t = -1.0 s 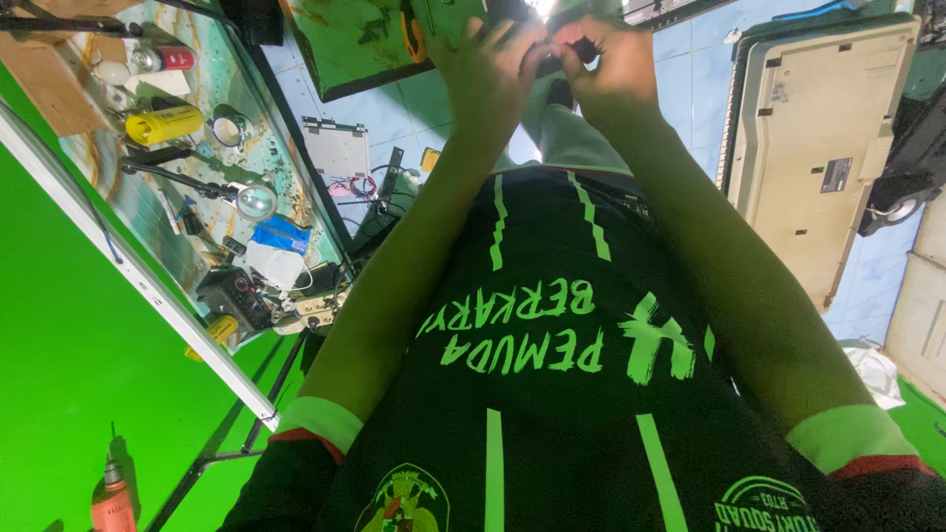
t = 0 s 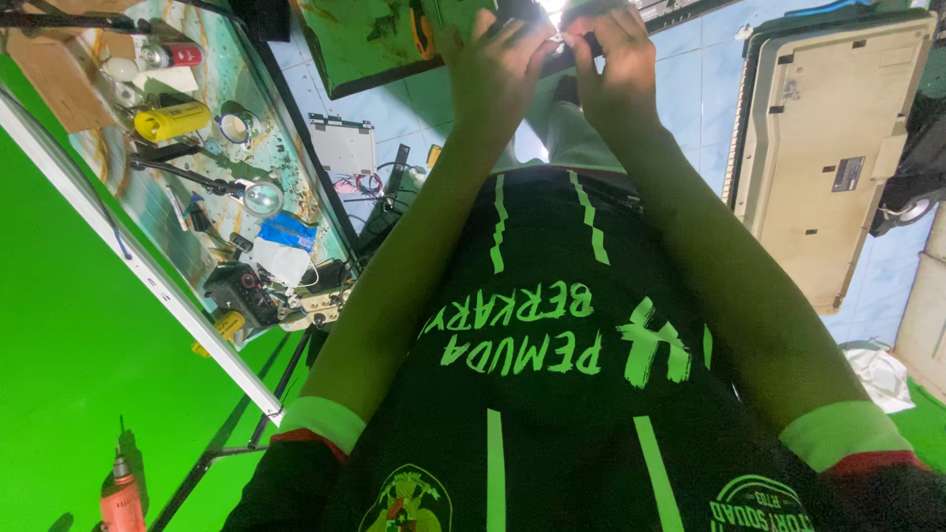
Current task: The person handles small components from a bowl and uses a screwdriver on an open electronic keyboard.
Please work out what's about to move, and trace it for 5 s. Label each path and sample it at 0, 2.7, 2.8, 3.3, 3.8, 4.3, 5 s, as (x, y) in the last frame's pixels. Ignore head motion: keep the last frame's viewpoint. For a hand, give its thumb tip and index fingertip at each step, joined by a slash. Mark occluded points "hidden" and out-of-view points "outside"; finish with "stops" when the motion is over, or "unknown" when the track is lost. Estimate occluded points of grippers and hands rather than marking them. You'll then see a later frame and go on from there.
left hand: (561, 30)/(552, 14) (564, 30)/(557, 15) (567, 28)/(558, 15) (565, 27)/(553, 7) (560, 26)/(544, 3) (555, 32)/(542, 9) (514, 41)/(510, 34)
right hand: (574, 38)/(577, 36) (569, 46)/(567, 42) (570, 48)/(567, 43) (566, 51)/(557, 38) (564, 49)/(557, 34) (563, 48)/(561, 29) (618, 46)/(621, 48)

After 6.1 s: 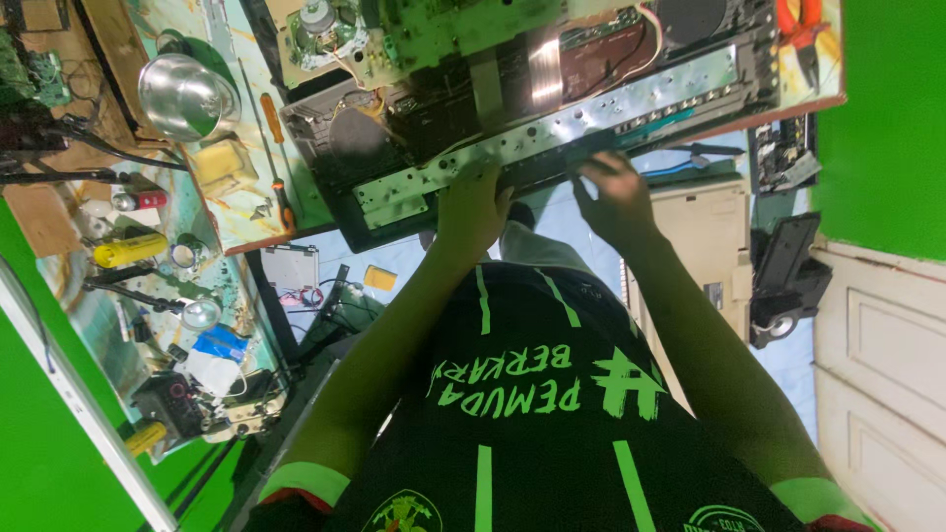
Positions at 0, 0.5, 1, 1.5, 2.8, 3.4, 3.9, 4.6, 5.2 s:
screwdriver with translucent orange handle: (511, 189) (524, 179) (509, 164) (441, 232) (446, 272) (448, 266) (439, 264) (427, 254) (414, 247)
left hand: (510, 189)/(496, 157) (505, 188)/(494, 161) (478, 183)/(470, 165) (385, 248)/(397, 235) (371, 221)/(367, 214) (372, 220)/(369, 213) (370, 221)/(370, 216) (377, 224)/(364, 221) (378, 226)/(359, 214)
right hand: (573, 174)/(571, 168) (558, 169)/(559, 164) (571, 168)/(573, 173) (389, 247)/(389, 245) (403, 250)/(399, 241) (402, 249)/(397, 239) (399, 247)/(393, 237) (389, 242)/(387, 235) (384, 241)/(383, 233)

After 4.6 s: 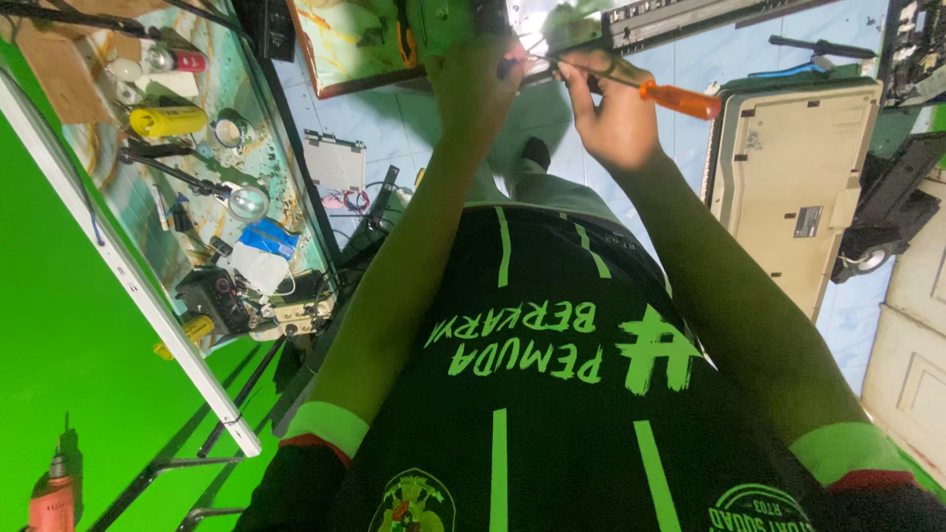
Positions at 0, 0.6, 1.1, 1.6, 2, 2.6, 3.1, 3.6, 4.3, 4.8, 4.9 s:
screwdriver with translucent orange handle: (627, 84) (611, 72) (597, 64) (560, 39) (564, 28) (568, 15) (561, 22) (555, 25) (573, 49) (561, 44) (559, 36)
left hand: (531, 55)/(515, 49) (533, 57)/(514, 34) (536, 62)/(518, 28) (540, 84)/(533, 35) (540, 37)/(547, 20) (532, 50)/(550, 15) (537, 39)/(545, 14) (535, 54)/(559, 5) (546, 65)/(556, 13) (554, 61)/(572, 7) (548, 78)/outside
right hand: (565, 70)/(561, 60) (560, 67)/(557, 57) (558, 64)/(554, 57) (541, 70)/(546, 74) (597, 46)/outside (569, 41)/outside (554, 49)/outside (552, 45)/outside (565, 58)/(564, 21) (561, 57)/(557, 8) (543, 52)/(556, 15)

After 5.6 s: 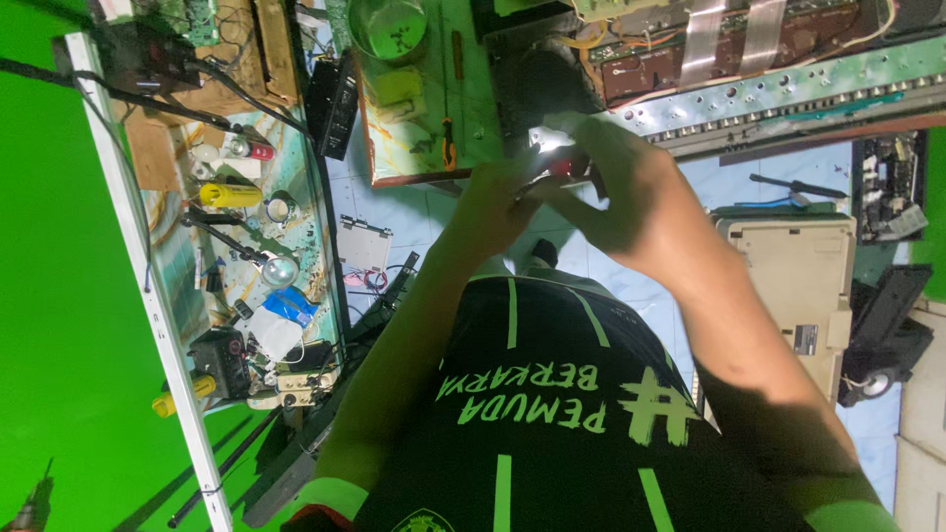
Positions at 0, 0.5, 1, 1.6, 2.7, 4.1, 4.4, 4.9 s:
screwdriver with translucent orange handle: (559, 168) (555, 172) (564, 172) (557, 167) (560, 156) (560, 170) (548, 167) (543, 179)
left hand: (554, 189)/(567, 160) (549, 188)/(562, 151) (556, 188)/(570, 157) (557, 179)/(569, 145) (560, 179)/(551, 144) (548, 185)/(561, 150) (552, 196)/(555, 164) (541, 196)/(552, 158)
right hand: (550, 187)/(560, 154) (545, 190)/(549, 151) (554, 193)/(566, 162) (552, 176)/(555, 158) (554, 172)/(570, 163) (556, 190)/(567, 181) (536, 178)/(551, 164) (546, 188)/(552, 171)

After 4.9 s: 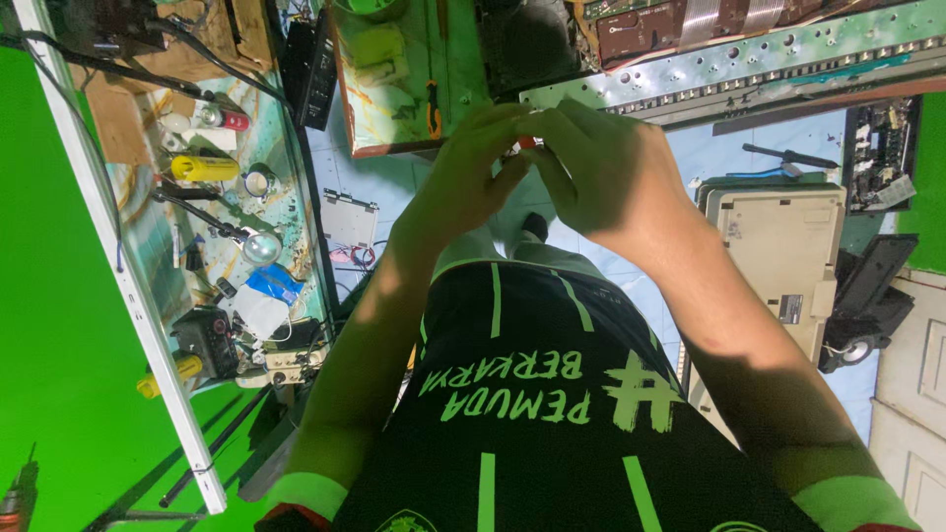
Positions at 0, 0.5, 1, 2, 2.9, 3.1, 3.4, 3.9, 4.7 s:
screwdriver with translucent orange handle: (528, 142) (545, 122) (548, 117) (557, 121) (564, 115) (558, 116) (550, 115) (543, 98) (511, 82)
left hand: (527, 161)/(538, 120) (539, 145)/(551, 103) (544, 140)/(554, 105) (547, 138)/(554, 107) (552, 133)/(559, 93) (556, 134)/(569, 97) (549, 130)/(555, 106) (547, 122)/(549, 111) (506, 81)/(511, 54)
right hand: (531, 151)/(537, 131) (533, 138)/(538, 121) (549, 127)/(555, 114) (547, 130)/(562, 115) (559, 130)/(562, 103) (561, 126)/(563, 109) (541, 122)/(567, 118) (530, 110)/(558, 104) (565, 131)/(567, 96)

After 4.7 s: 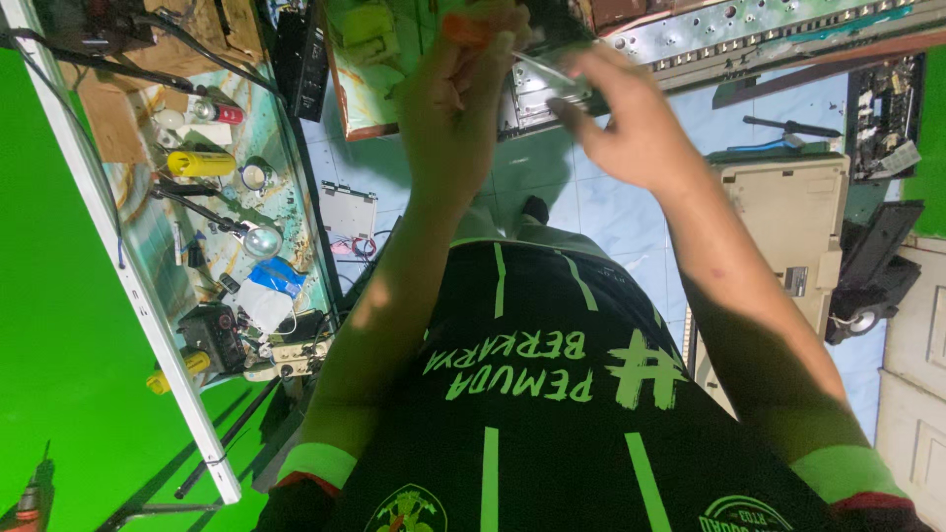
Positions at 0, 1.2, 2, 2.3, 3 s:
screwdriver with translucent orange handle: (506, 49) (619, 48) stops
left hand: (501, 50)/(505, 21) (563, 101)/(566, 79) (601, 108)/(599, 71) (590, 102)/(598, 73) (597, 111)/(597, 75)
right hand: (563, 102)/(564, 64) (667, 63)/(669, 57) (685, 68)/(692, 43) (644, 106)/(649, 102) (614, 112)/(613, 99)

